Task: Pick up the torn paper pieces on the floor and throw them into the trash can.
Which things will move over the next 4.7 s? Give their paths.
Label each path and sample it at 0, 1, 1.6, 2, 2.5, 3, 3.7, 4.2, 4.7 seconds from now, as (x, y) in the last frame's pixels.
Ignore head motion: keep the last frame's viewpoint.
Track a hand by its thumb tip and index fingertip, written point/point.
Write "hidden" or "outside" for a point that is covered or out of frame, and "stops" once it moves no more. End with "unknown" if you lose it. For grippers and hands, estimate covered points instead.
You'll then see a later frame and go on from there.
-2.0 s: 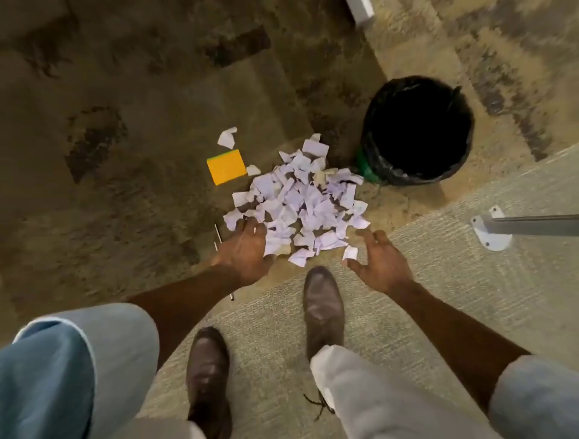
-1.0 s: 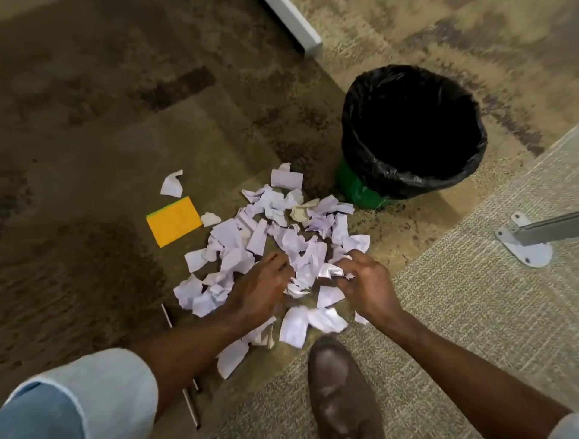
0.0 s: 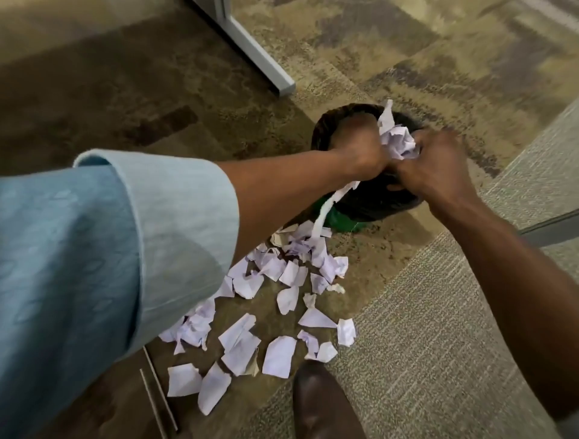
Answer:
bunch of torn paper: (294, 246) (270, 242) (265, 261) (277, 238) (364, 121) (360, 176) hidden hidden hidden
bunch of torn paper: hidden hidden hidden hidden (267, 244) (267, 244) (268, 245) (286, 250) (279, 257)
rectangular paper scrap: (266, 206) (266, 206) (266, 206) (266, 206) (266, 206) (266, 206) (266, 206) (284, 216) (299, 216)
left hand: (389, 138)/(373, 142) (269, 256)/(251, 213) (250, 265)/(251, 247) (263, 231)/(260, 219) (347, 127)/(335, 119) (369, 152)/(364, 113) (272, 262)/(248, 199) (279, 261)/(291, 218) (269, 254)/(273, 246)
right hand: (387, 139)/(398, 163) (286, 267)/(291, 243) (291, 272)/(288, 253) (295, 235)/(299, 224) (369, 116)/(379, 108) (382, 155)/(406, 137) (287, 261)/(301, 227) (286, 273)/(288, 243) (292, 270)/(288, 257)

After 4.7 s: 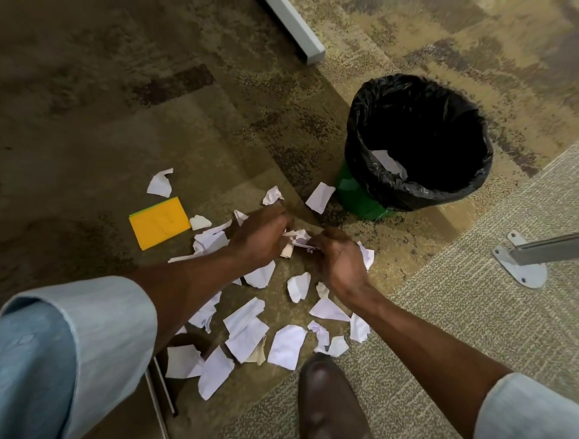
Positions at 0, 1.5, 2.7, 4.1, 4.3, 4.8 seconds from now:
bunch of torn paper: (324, 294) (324, 294) (335, 281) (424, 160) (459, 121) hidden
left hand: (285, 237)/(289, 228) (408, 116)/(393, 111) (301, 292)/(316, 256) (385, 153)/(380, 143) (433, 98)/(413, 91) (378, 122)/(377, 123)
right hand: (308, 256)/(304, 242) (439, 148)/(438, 136) (309, 304)/(350, 241) (418, 149)/(420, 133) (458, 112)/(462, 99) (430, 141)/(431, 135)

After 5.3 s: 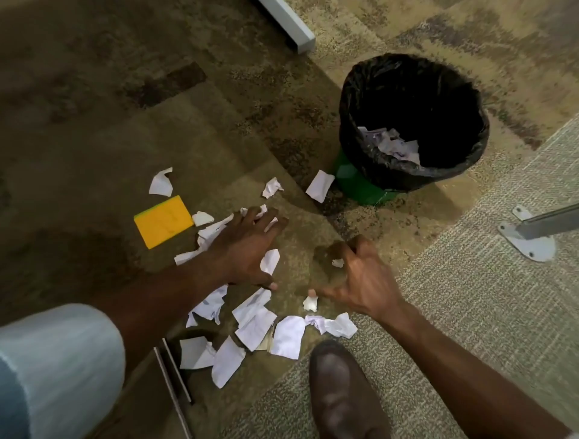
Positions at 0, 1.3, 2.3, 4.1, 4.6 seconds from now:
few torn paper scraps: (265, 244) (329, 124) hidden hidden hidden
small crumpled paper scraps: (337, 263) (411, 117) hidden hidden hidden
rectangular paper scrap: (319, 186) (319, 186) (319, 186) (323, 173) (330, 88)
crumpled paper scraps: (332, 325) (332, 325) (330, 329) (326, 307) (366, 151)
left hand: (279, 285)/(283, 218) (343, 137)/(340, 121) (294, 175)/(261, 162) (332, 200)/(316, 178) (320, 123)/(317, 128)
right hand: (309, 292)/(335, 253) (379, 123)/(386, 113) (317, 290)/(328, 272) (326, 311)/(315, 308) (368, 150)/(368, 141)

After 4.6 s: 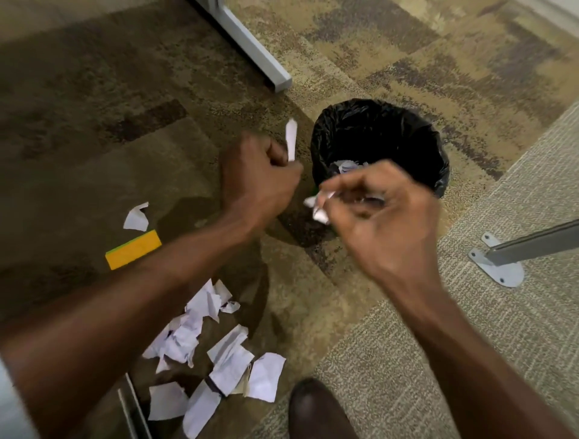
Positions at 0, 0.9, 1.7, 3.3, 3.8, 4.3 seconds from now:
overlapping paper scraps: (231, 360) (231, 360) (226, 378) hidden hidden hidden
clump of torn paper: (176, 339) (176, 339) (176, 339) (176, 339) (174, 357) (171, 356)
left hand: (289, 165)/(287, 170) (259, 234)/(248, 237) (188, 319)/(203, 322) (304, 168)/(290, 164) (178, 364)/(199, 310) (177, 374)/(191, 335)
right hand: (331, 195)/(331, 187) (266, 288)/(278, 263) (249, 383)/(239, 378) (359, 216)/(349, 213) (261, 387)/(254, 374) (236, 409)/(198, 401)

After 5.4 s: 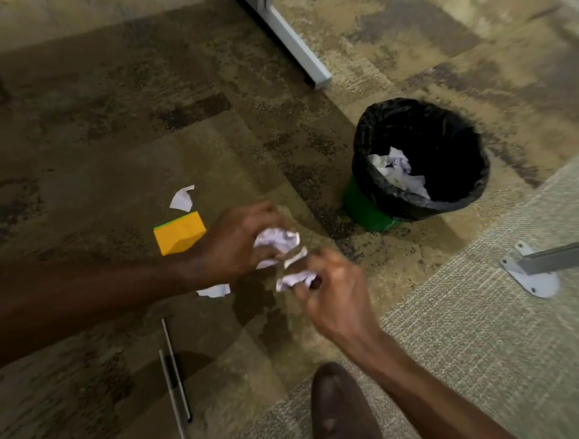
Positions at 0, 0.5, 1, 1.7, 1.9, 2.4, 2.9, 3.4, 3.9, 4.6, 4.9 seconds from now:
clump of torn paper: (276, 241) (444, 98) hidden hidden hidden hidden hidden hidden hidden hidden hidden
large paper scraps: (295, 274) (458, 137) hidden hidden hidden hidden hidden hidden hidden hidden hidden
bunch of torn paper: (229, 257) (229, 257) (229, 257) (229, 257) (234, 253) (241, 268) (254, 273) (301, 217) (437, 119) hidden hidden
left hand: (283, 250)/(290, 229) (451, 109)/(433, 77) (455, 118)/(413, 123) (220, 304)/(207, 249) (230, 301)/(213, 243) (205, 298)/(218, 279) (228, 287)/(235, 280) (285, 221)/(286, 218) (412, 114)/(410, 103) (329, 142)/(321, 144) (235, 221)/(220, 213)
right hand: (289, 282)/(289, 269) (442, 131)/(445, 119) (453, 129)/(441, 118) (268, 259)/(263, 224) (253, 269)/(251, 229) (245, 259)/(243, 238) (266, 264)/(276, 263) (306, 213)/(315, 218) (446, 114)/(455, 114) (395, 142)/(392, 139) (276, 250)/(284, 238)

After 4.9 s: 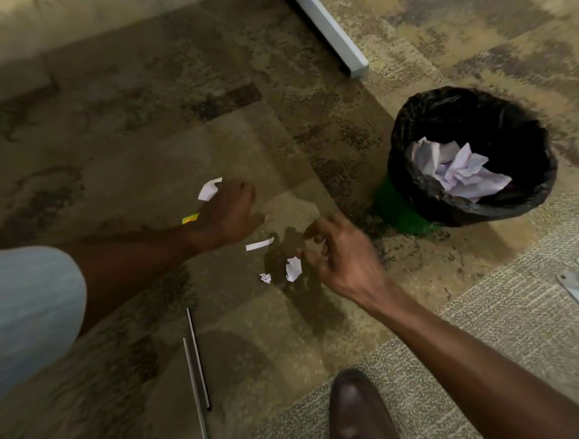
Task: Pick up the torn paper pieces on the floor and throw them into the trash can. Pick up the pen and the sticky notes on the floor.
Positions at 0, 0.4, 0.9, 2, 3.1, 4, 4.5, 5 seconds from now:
small paper scrap and strip: (259, 244) (253, 241) (261, 236) (293, 252) hidden hidden hidden hidden
small crumpled paper scraps: (292, 270) (282, 276) (270, 287) (336, 245) hidden hidden hidden hidden
pair of thin silver pens: (196, 373) (196, 373) (196, 373) (196, 373) (196, 373) (192, 378) (180, 375) (195, 346)
left hand: (261, 216)/(247, 206) (252, 252)/(247, 232) (264, 241)/(257, 245) (308, 238)/(305, 234) (422, 123)/(416, 127) (204, 345)/(184, 364) (196, 362)/(191, 351) (184, 405)/(194, 380)
right hand: (301, 249)/(310, 236) (268, 291)/(278, 260) (272, 287)/(275, 281) (318, 249)/(323, 247) (486, 121)/(482, 113) (267, 255)/(259, 245) (259, 233)/(255, 220) (221, 210)/(214, 185)

